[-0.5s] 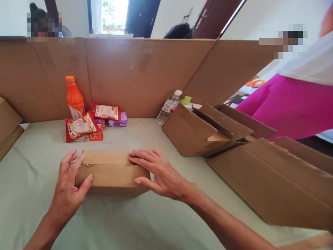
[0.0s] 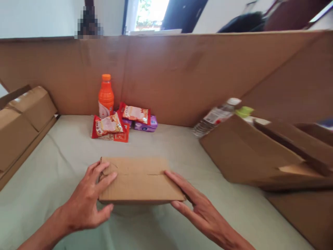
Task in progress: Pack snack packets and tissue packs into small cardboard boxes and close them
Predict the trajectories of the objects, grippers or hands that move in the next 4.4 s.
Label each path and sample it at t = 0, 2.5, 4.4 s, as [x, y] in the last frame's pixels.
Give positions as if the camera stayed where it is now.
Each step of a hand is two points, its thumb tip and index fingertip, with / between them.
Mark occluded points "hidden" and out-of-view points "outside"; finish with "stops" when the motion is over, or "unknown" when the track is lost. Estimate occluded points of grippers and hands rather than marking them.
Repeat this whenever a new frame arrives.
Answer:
small brown cardboard box: [139, 181] [76, 114] [76, 114]
small brown cardboard box: [245, 153] [159, 193] [149, 189]
red snack packet: [135, 114] [135, 114] [189, 174]
left hand: [103, 201]/[114, 176] [123, 205]/[137, 204] [109, 191]/[120, 191]
right hand: [171, 200]/[165, 173] [155, 202]/[148, 208] [190, 189]/[198, 209]

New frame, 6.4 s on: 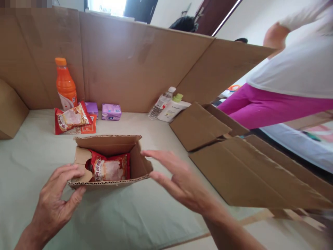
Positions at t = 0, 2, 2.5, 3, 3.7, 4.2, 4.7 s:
small brown cardboard box: [110, 163] outside outside outside stops
small brown cardboard box: [250, 172] [250, 172] [322, 170] [202, 164] [114, 167] [95, 179] [95, 179]
right hand: [147, 170]/[140, 153] [2, 171]/outside [182, 128]/[185, 119] [173, 168]/[167, 170] [140, 182]/[133, 167] [112, 136]/[109, 135] [74, 117]/[71, 116]

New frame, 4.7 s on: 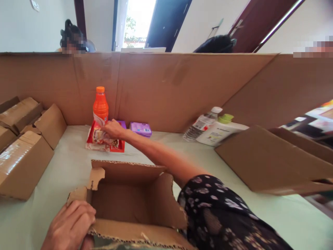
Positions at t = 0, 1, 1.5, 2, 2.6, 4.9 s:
small brown cardboard box: [138, 208] [139, 208] [137, 201] [137, 200] [137, 204] [67, 125]
small brown cardboard box: [271, 161] [271, 161] [271, 161] [271, 161] [271, 161] [189, 165]
red snack packet: [101, 135] [135, 187] [124, 199] [131, 194] hidden hidden
right hand: [107, 132]/[104, 130] [159, 198]/[168, 210] [146, 194]/[132, 189] [173, 238]/[160, 193] [168, 228]/[157, 196] [226, 182]/[209, 173]

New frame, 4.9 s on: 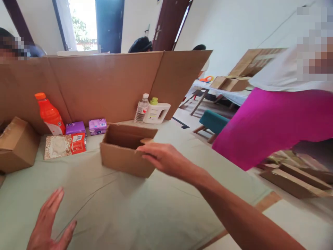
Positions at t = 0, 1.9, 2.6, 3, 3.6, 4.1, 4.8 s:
small brown cardboard box: [127, 149] [70, 187] [74, 161] stops
orange and white Three Squirrels pouch: [65, 145] [90, 152] [135, 170] [146, 180] [111, 226] [105, 237] [105, 228]
right hand: [145, 154]/[136, 152] [103, 150]/[109, 155] [131, 158]/[130, 154] [158, 169]/[160, 173] [120, 208]/[114, 199] [120, 200]/[117, 202] [126, 197]/[116, 180]

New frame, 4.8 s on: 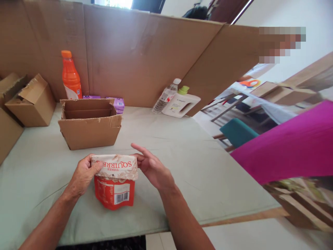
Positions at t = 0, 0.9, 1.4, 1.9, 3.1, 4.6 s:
small brown cardboard box: [91, 124] [91, 124] [94, 130] [94, 128] [95, 127] outside
orange and white Three Squirrels pouch: [114, 181] [181, 99] [97, 125] [93, 128] hidden hidden
left hand: [107, 162]/[103, 162] [74, 144]/[77, 122] [64, 138]/[74, 140] [68, 137]/[73, 135] [77, 124]/[80, 113] [46, 171]/[42, 156]
right hand: [137, 164]/[126, 150] [174, 114]/[180, 98] [91, 125]/[96, 124] [91, 129]/[92, 125] [113, 130]/[108, 116] [38, 218]/[32, 197]

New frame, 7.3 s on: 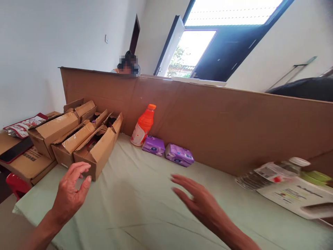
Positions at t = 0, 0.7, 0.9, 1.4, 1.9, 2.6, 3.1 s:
orange and white Three Squirrels pouch: hidden [98, 145] [94, 149] [97, 143] [100, 136] [182, 213] [172, 190]
left hand: [88, 174]/[92, 167] [91, 165]/[100, 156] [90, 164]/[96, 159] [89, 168]/[92, 161] [87, 173]/[92, 161] [127, 191]/[135, 187] [157, 181]/[145, 171]
right hand: [159, 179]/[154, 173] [107, 147]/[103, 150] [101, 149]/[95, 149] [94, 152]/[84, 153] [101, 119]/[103, 123] [205, 155]/[192, 159] [179, 184]/[179, 189]

